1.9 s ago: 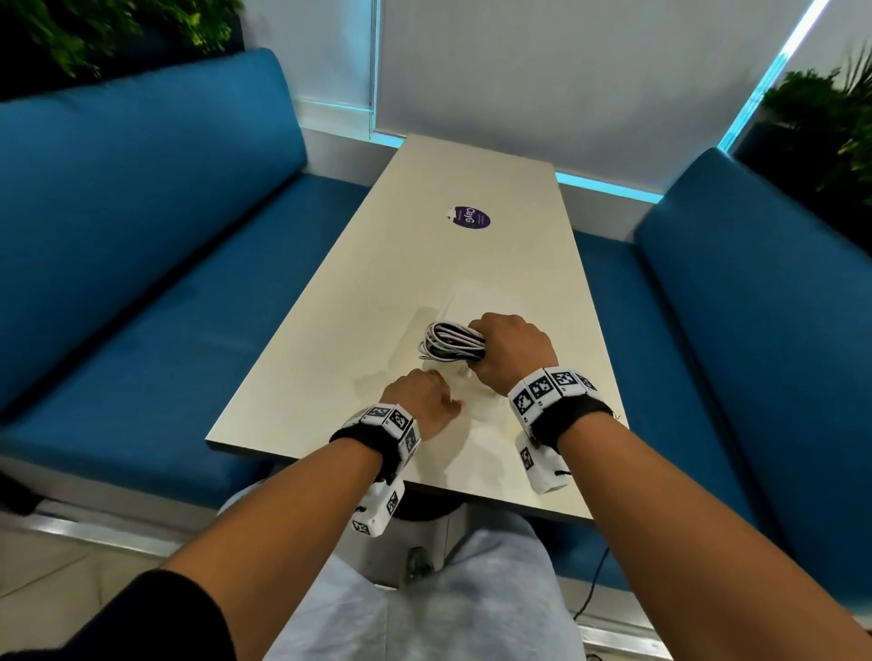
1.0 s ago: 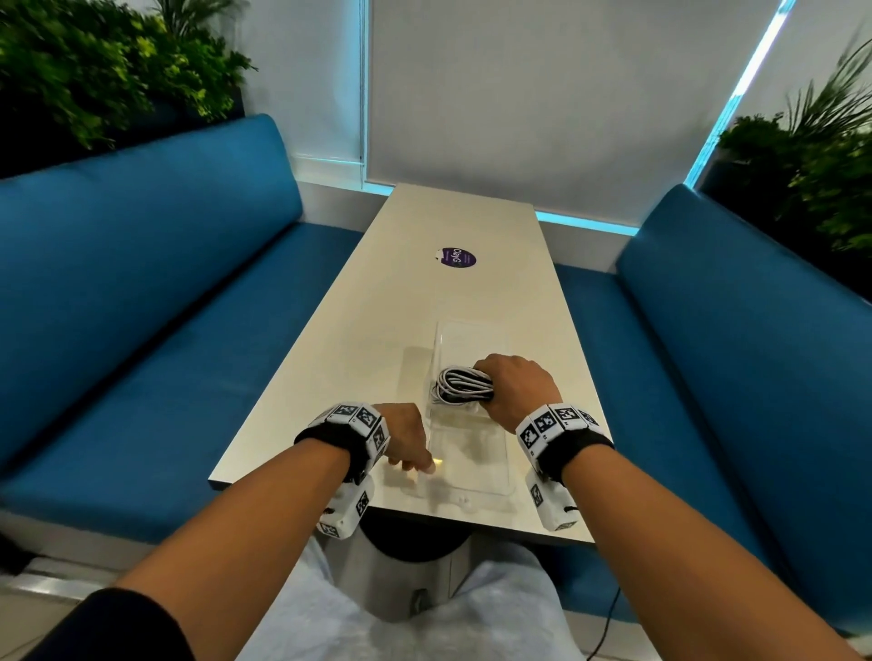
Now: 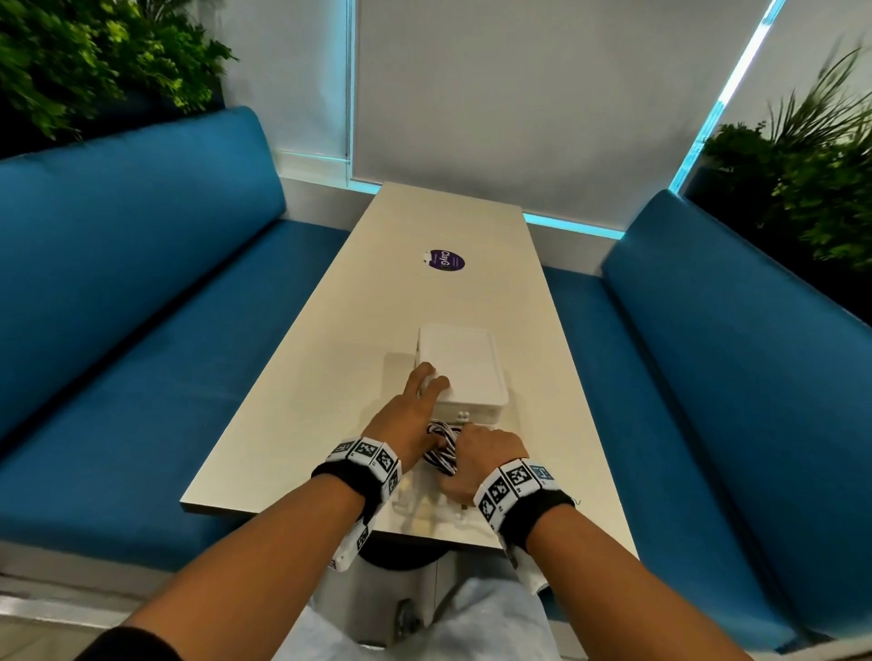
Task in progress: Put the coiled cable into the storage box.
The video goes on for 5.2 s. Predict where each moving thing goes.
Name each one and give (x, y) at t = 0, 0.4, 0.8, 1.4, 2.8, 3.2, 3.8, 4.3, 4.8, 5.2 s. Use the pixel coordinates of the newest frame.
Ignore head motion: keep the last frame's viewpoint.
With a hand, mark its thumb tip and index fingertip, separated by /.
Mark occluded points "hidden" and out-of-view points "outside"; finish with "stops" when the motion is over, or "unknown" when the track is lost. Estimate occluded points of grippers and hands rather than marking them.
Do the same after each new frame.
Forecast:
left hand: (438, 439)/(446, 386) (436, 440)/(447, 389) (425, 431)/(444, 390) (424, 422)/(442, 395) (421, 444)/(441, 382) (441, 446)/(441, 385) (429, 444)/(439, 383) (413, 428)/(439, 384) (433, 419)/(439, 381) (429, 430)/(441, 375)
right hand: (447, 469)/(467, 449) (459, 462)/(464, 459) (439, 447)/(473, 447) (467, 457)/(467, 467) (472, 441)/(466, 444) (458, 441)/(469, 461) (441, 450)/(462, 462) (475, 435)/(467, 437) (447, 431)/(496, 441) (447, 434)/(486, 446)

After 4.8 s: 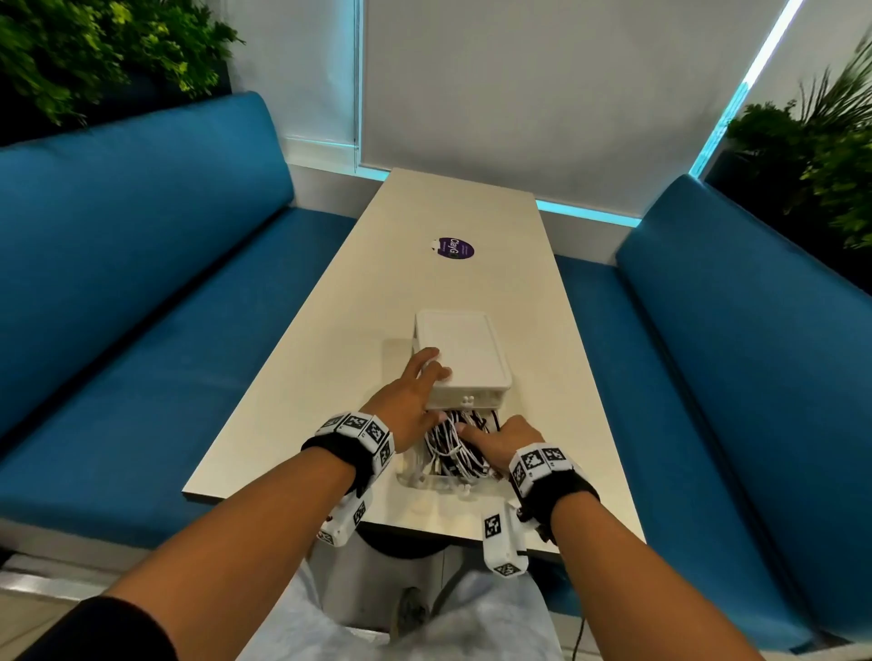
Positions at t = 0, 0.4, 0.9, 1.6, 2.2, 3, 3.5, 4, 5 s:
coiled black and white cable bundle: (456, 446) (458, 442) (458, 442) (462, 441) (460, 442) (460, 427) (460, 427) (449, 430) (452, 427)
clear plastic storage box drawer: (448, 461) (448, 461) (448, 461) (448, 461) (464, 461) (465, 441) (463, 439) stops
left hand: (438, 412)/(445, 373) (435, 423)/(447, 367) (446, 430)/(454, 358) (445, 429)/(451, 361) (443, 427)/(453, 363) (439, 389)/(452, 360) (439, 389)/(450, 358) (440, 390)/(451, 360) (452, 418)/(453, 361)
right hand: (452, 424)/(503, 434) (452, 428)/(494, 439) (458, 426)/(492, 439) (481, 425)/(501, 461) (479, 467)/(490, 455) (483, 432)/(494, 435) (480, 411)/(493, 422) (482, 427)/(483, 440) (467, 429)/(480, 418)

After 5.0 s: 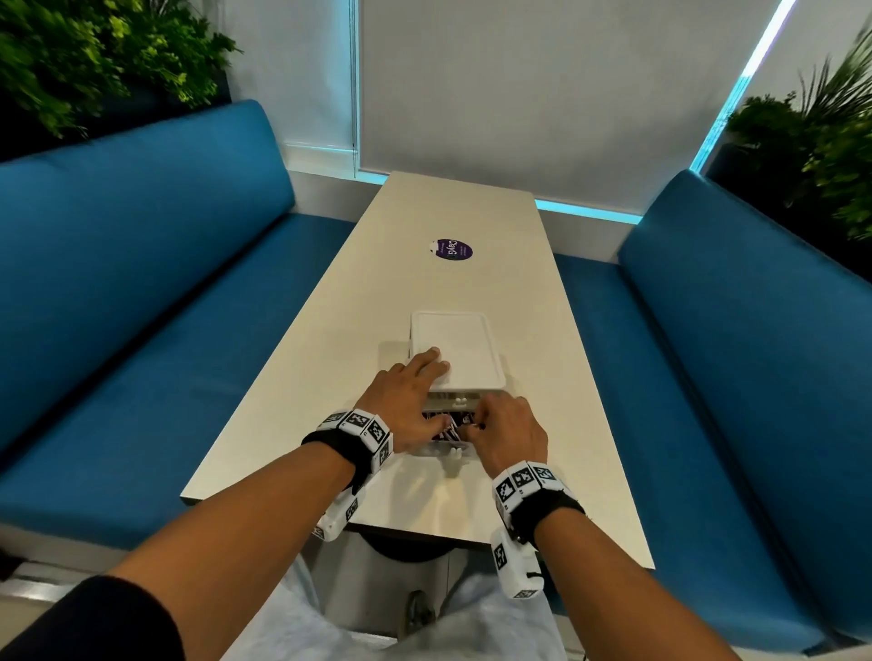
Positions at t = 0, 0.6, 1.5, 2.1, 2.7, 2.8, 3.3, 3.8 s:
clear plastic storage box drawer: (451, 439) (455, 440) (456, 436) (447, 430) (450, 429) (449, 429) (448, 425) (440, 422)
left hand: (448, 419)/(448, 362) (446, 435)/(445, 370) (438, 426)/(450, 361) (438, 429)/(405, 344) (436, 413)/(423, 349) (430, 415)/(427, 352) (408, 422)/(411, 398) (408, 414)/(399, 392)
right hand: (463, 429)/(477, 418) (450, 425)/(482, 446) (464, 420)/(492, 404) (460, 440)/(477, 407) stops

